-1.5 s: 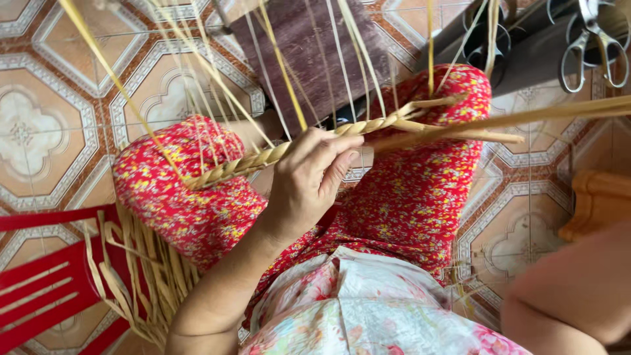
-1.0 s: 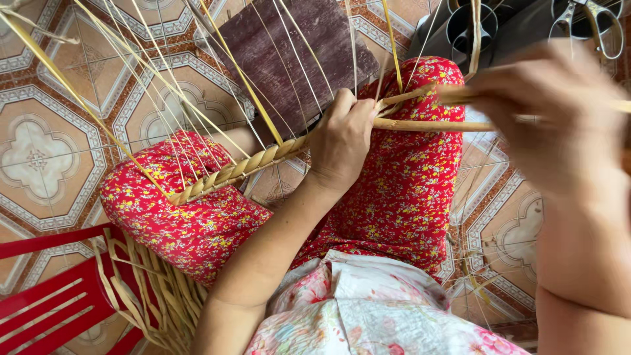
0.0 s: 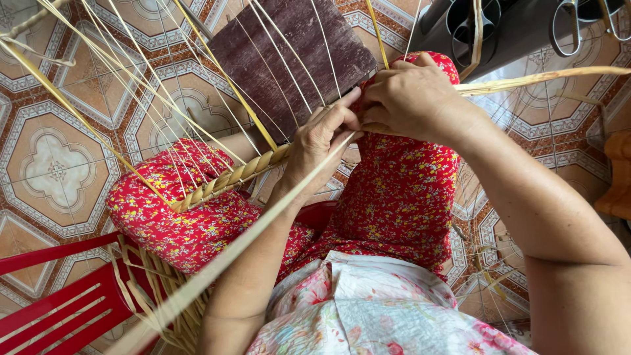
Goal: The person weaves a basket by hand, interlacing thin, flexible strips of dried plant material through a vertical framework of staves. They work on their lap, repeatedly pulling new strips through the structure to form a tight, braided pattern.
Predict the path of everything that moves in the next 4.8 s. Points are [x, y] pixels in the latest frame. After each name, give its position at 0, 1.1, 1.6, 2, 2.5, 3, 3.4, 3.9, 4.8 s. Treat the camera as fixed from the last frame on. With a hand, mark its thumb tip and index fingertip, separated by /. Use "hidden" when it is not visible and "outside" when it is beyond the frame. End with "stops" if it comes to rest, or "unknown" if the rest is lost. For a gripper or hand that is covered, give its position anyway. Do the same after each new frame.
long dried plant strip: [537, 77] [441, 139] [519, 130] [433, 123] [426, 128] [425, 135] [417, 140] [446, 159] [564, 32]
short dried plant strip: [375, 126] [411, 91] [451, 59] [407, 90] [394, 104] [395, 111] [396, 113] [422, 113] [394, 115]
left hand: [358, 132]/[354, 125] [368, 117]/[372, 112] [375, 94]/[377, 102] [387, 95]/[389, 89] [382, 94]/[389, 95] [376, 109]/[363, 96] [394, 126]/[377, 108] [383, 116]/[376, 116] [388, 106]/[390, 96]
right hand: [360, 131]/[369, 105] [411, 77]/[416, 58] [381, 90]/[380, 87] [402, 102]/[404, 80] [407, 105]/[418, 94] [406, 108]/[413, 105] [407, 109]/[416, 109] [428, 114]/[436, 105] [410, 105]/[413, 101]

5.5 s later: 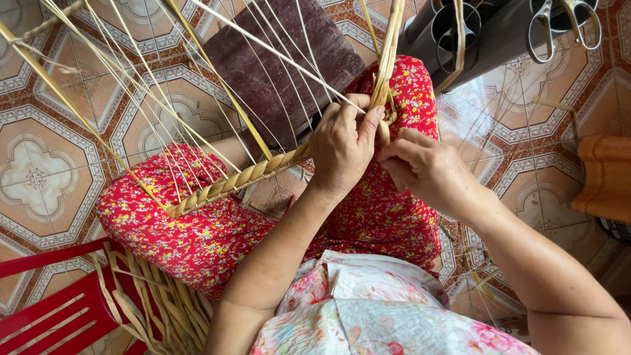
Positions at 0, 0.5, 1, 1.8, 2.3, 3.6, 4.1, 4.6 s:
long dried plant strip: [391, 44] [400, 38] [393, 37] [387, 38] [397, 43] [312, 76] [294, 221] [370, 226]
short dried plant strip: [385, 138] [400, 138] [422, 146] [424, 147] [425, 148] [423, 147] [422, 150] [428, 158]
left hand: [380, 109]/[368, 111] [381, 108]/[372, 112] [384, 129]/[357, 100] [366, 136]/[378, 102] [374, 127]/[388, 106] [379, 115]/[374, 116] [378, 115]/[378, 103] [394, 118]/[388, 102]
right hand: [394, 150]/[393, 140] [387, 91]/[396, 76] [386, 87]/[380, 71] [391, 86]/[380, 92] [424, 82]/[407, 79] [359, 81]/[343, 58] [407, 116]/[402, 106] [413, 117]/[405, 113]

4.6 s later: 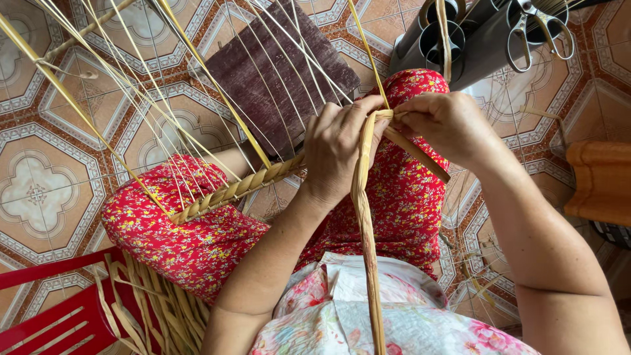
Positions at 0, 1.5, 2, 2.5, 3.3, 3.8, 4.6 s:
woven basket frame with staves: [270, 173] [268, 175] [272, 175] [271, 177] [286, 178] [286, 159] [283, 171]
long dried plant strip: [365, 222] [342, 227] [339, 225] [355, 231] [390, 230] [237, 144] [255, 135]
short dried plant strip: [417, 154] [391, 93] [372, 109] hidden hidden hidden hidden
left hand: [384, 118]/[377, 103] [373, 123]/[371, 117] [366, 101]/[356, 98] [361, 131]/[355, 123] [369, 143]/[362, 139] [367, 113]/[360, 109] [349, 126]/[345, 115]
right hand: [402, 117]/[395, 114] [383, 114]/[383, 102] [384, 122]/[382, 93] [381, 133]/[379, 109] [388, 60]/[391, 32] [381, 18]/outside [361, 108]/[356, 101]

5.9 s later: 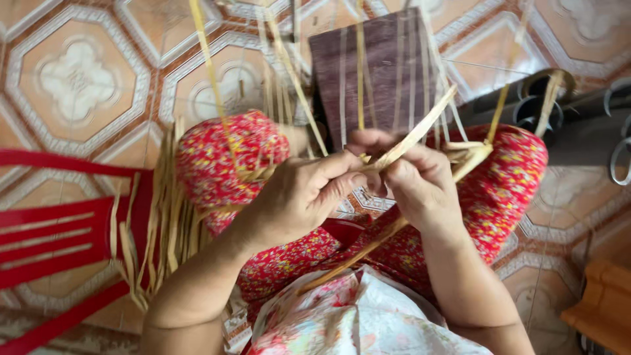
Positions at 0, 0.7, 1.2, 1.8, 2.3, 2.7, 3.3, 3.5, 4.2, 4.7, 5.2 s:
woven basket frame with staves: [363, 158] [363, 158] [342, 164] [348, 160] [361, 158] [346, 158] [348, 158] [357, 158] [353, 160] [346, 146] [351, 159]
long dried plant strip: [394, 227] [394, 227] [386, 216] [385, 212] [394, 220] [402, 210] [396, 207] [397, 207] [387, 211] [436, 140] [364, 117]
pale flat dried plant strip: [414, 135] [487, 123] [468, 121] [518, 135] [508, 177] [425, 145] [416, 170] [397, 202] [417, 186] [430, 176] [415, 205]
left hand: [352, 172]/[361, 173] [472, 135]/[473, 112] [463, 113]/[454, 123] [453, 125]/[446, 126] [474, 146]/[493, 133] [434, 143]/[445, 144] [453, 142]/[454, 129] [464, 150]/[464, 127] [443, 159]/[441, 146] [441, 135]/[440, 130] [452, 153]/[443, 135]
right hand: [391, 165]/[369, 145] [510, 120]/[502, 109] [489, 123]/[494, 98] [581, 146]/[572, 147] [542, 232]/[535, 220] [491, 156]/[489, 138] [507, 150]/[509, 122] [507, 151]/[503, 124] [472, 157]/[476, 133] [476, 161]/[469, 128] [466, 140]/[474, 127]

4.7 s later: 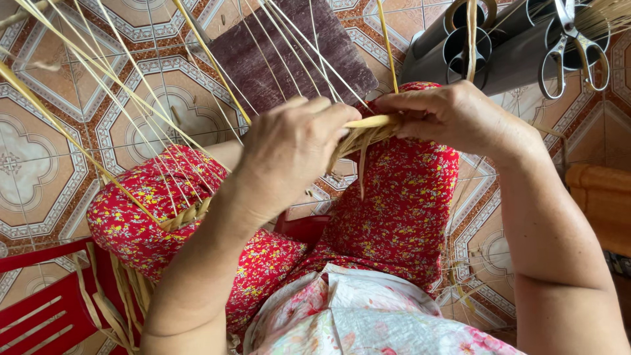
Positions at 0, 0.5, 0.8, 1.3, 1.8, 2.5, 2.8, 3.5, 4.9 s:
woven basket frame with staves: [266, 163] [275, 175] [275, 176] [269, 180] [260, 180] [257, 182] [295, 165] [269, 179] [259, 183]
long dried plant strip: [360, 123] [286, 121] [278, 107] [508, 106] [357, 123] [334, 142] [325, 150] [343, 139] [303, 240]
pale flat dried plant strip: [363, 163] [353, 198] [334, 199] [363, 171] [352, 163] [348, 124] [330, 117] [359, 67] [367, 57]
left hand: [347, 125]/[346, 120] [373, 135]/[358, 120] [363, 124]/[355, 129] [364, 73]/[377, 81] [340, 132]/[329, 110] [345, 126]/[338, 127] [332, 117]/[321, 114] [346, 83]/[348, 90] [319, 155]/[325, 151]
right hand: [402, 134]/[383, 103] [383, 117]/[385, 102] [379, 107]/[383, 99] [377, 101]/[376, 101] [372, 104]/[373, 95] [368, 139]/[355, 110] [353, 128]/[356, 113] [366, 103]/[364, 105] [361, 105]/[364, 97]

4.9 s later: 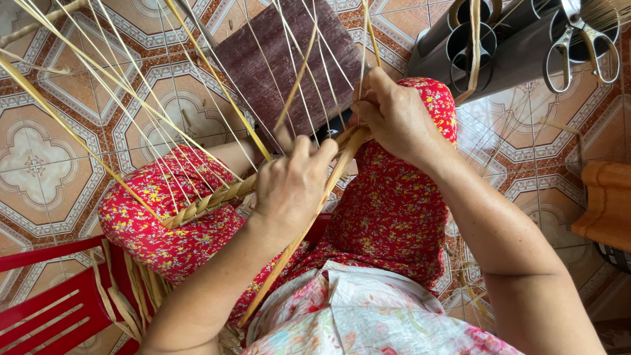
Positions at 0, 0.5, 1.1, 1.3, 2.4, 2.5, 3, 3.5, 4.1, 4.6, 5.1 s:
woven basket frame with staves: [258, 179] [270, 172] [274, 169] [263, 164] [260, 178] [259, 179] [281, 168] [298, 166] [305, 162] [277, 178] [274, 180]
long dried plant strip: [301, 235] [302, 219] [266, 273] [253, 246] [303, 228] [308, 228] [293, 219] [322, 207] [329, 204] [284, 237] [298, 237]
thin dried plant strip: hidden hidden hidden hidden hidden hidden hidden hidden hidden [178, 181] [368, 121]
left hand: [316, 152]/[322, 148] [233, 193]/[237, 181] [356, 174]/[345, 121] [331, 153]/[336, 141] [337, 159]/[322, 146] [334, 154]/[316, 140] [304, 151]/[317, 141] [56, 218]/[54, 216] [122, 240]/[122, 243] [158, 191]/[154, 192] [353, 136]/[356, 125]
right hand: [358, 102]/[361, 94] [396, 87]/[394, 77] [365, 95]/[364, 83] [368, 120]/[355, 98] [366, 105]/[367, 87] [361, 103]/[363, 87] [363, 110]/[369, 103] [384, 96]/[376, 90] [383, 96]/[374, 100] [347, 150]/[344, 135] [380, 114]/[374, 97]

